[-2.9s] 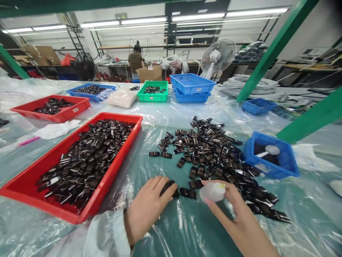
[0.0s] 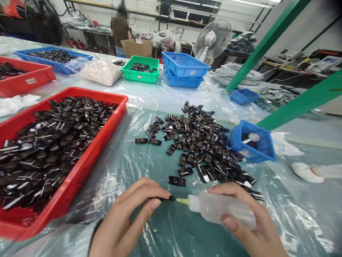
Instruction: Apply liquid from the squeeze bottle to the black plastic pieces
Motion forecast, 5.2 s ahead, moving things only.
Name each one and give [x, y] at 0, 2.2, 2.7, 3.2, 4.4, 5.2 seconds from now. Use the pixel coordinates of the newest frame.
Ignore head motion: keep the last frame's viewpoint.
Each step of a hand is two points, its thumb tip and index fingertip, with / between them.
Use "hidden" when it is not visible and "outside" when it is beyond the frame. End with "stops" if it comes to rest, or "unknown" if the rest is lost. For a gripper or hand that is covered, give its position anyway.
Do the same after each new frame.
translucent squeeze bottle with yellow nozzle: [221, 208] [165, 164] [165, 164] [165, 164] [165, 164] [215, 177]
black plastic toy car shell: [165, 198] hidden hidden [178, 211] hidden hidden
black plastic toy car shell: [141, 141] [141, 141] [141, 141] [141, 141] [141, 141] [151, 166]
right hand: [221, 207]/[210, 195] [255, 155]/[246, 157] [255, 163]/[251, 167] [207, 212]/[205, 213] [169, 181]/[182, 150] [217, 178]/[206, 160]

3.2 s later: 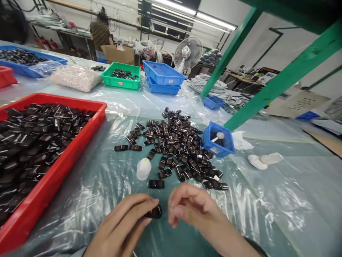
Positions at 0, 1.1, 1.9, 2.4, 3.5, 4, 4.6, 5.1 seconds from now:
translucent squeeze bottle with yellow nozzle: [144, 169] [144, 169] [187, 175] [190, 189] [188, 210] [189, 208] [190, 205] [191, 203]
black plastic toy car shell: [121, 148] [121, 148] [130, 172] [137, 185] [139, 214] [140, 218] [144, 204] [144, 202]
left hand: [148, 221]/[156, 204] [51, 181]/[41, 140] [131, 173]/[135, 170] [141, 186]/[145, 185] [151, 225]/[153, 194] [153, 230]/[153, 199] [140, 212]/[153, 194] [141, 205]/[149, 192]
right hand: [175, 207]/[175, 209] [145, 184]/[158, 154] [186, 175]/[179, 161] [190, 188]/[183, 177] [190, 213]/[178, 198] unknown

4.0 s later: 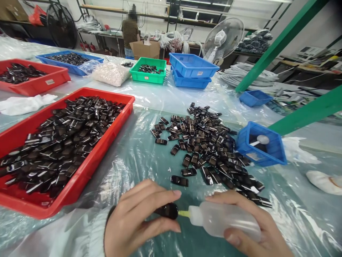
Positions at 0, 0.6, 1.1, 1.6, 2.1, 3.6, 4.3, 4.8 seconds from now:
translucent squeeze bottle with yellow nozzle: [225, 216] [225, 213] [229, 212] [230, 210] [209, 184] [211, 182] [211, 182] [207, 180]
black plastic toy car shell: [167, 211] [170, 198] [170, 196] [169, 195] [157, 176] [161, 197] hidden hidden
left hand: [180, 227]/[181, 195] [167, 205]/[179, 190] [167, 198]/[175, 187] [165, 196]/[174, 186] [158, 180]/[163, 170] [154, 197]/[165, 186] [92, 147]/[91, 113] [179, 182]/[178, 184]

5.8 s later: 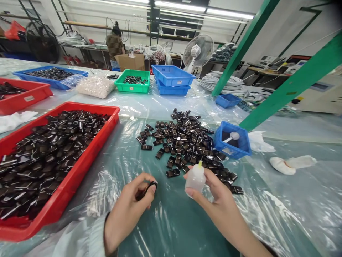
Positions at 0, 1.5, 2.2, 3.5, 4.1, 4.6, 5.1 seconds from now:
translucent squeeze bottle with yellow nozzle: [195, 180] [195, 200] [194, 201] [197, 196] [196, 195] [195, 180] [179, 177]
black plastic toy car shell: [150, 187] [150, 192] [151, 199] [154, 192] [153, 191] [142, 175] [140, 175]
left hand: [155, 183]/[154, 185] [154, 197]/[159, 187] [156, 203]/[162, 192] [148, 196]/[159, 185] [148, 195]/[156, 184] [139, 180]/[144, 172] [140, 178]/[143, 171]
right hand: [188, 183]/[187, 170] [191, 204]/[187, 188] [198, 202]/[192, 194] [198, 200]/[194, 189] [198, 195]/[194, 187] [194, 184]/[189, 170] [179, 208]/[175, 209]

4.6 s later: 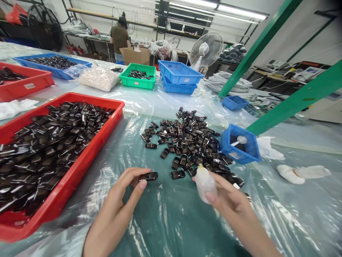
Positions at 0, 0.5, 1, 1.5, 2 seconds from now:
translucent squeeze bottle with yellow nozzle: [206, 185] [190, 182] stops
black plastic toy car shell: [149, 176] [147, 176] [150, 181] [161, 200] [162, 206]
left hand: [145, 181]/[149, 172] [146, 178]/[148, 171] [148, 184]/[153, 175] [154, 204]/[163, 193] [155, 208]/[166, 193]
right hand: [203, 189]/[197, 173] [186, 214]/[184, 215] [170, 195]/[162, 196] [186, 214]/[178, 217] [179, 209]/[180, 209]

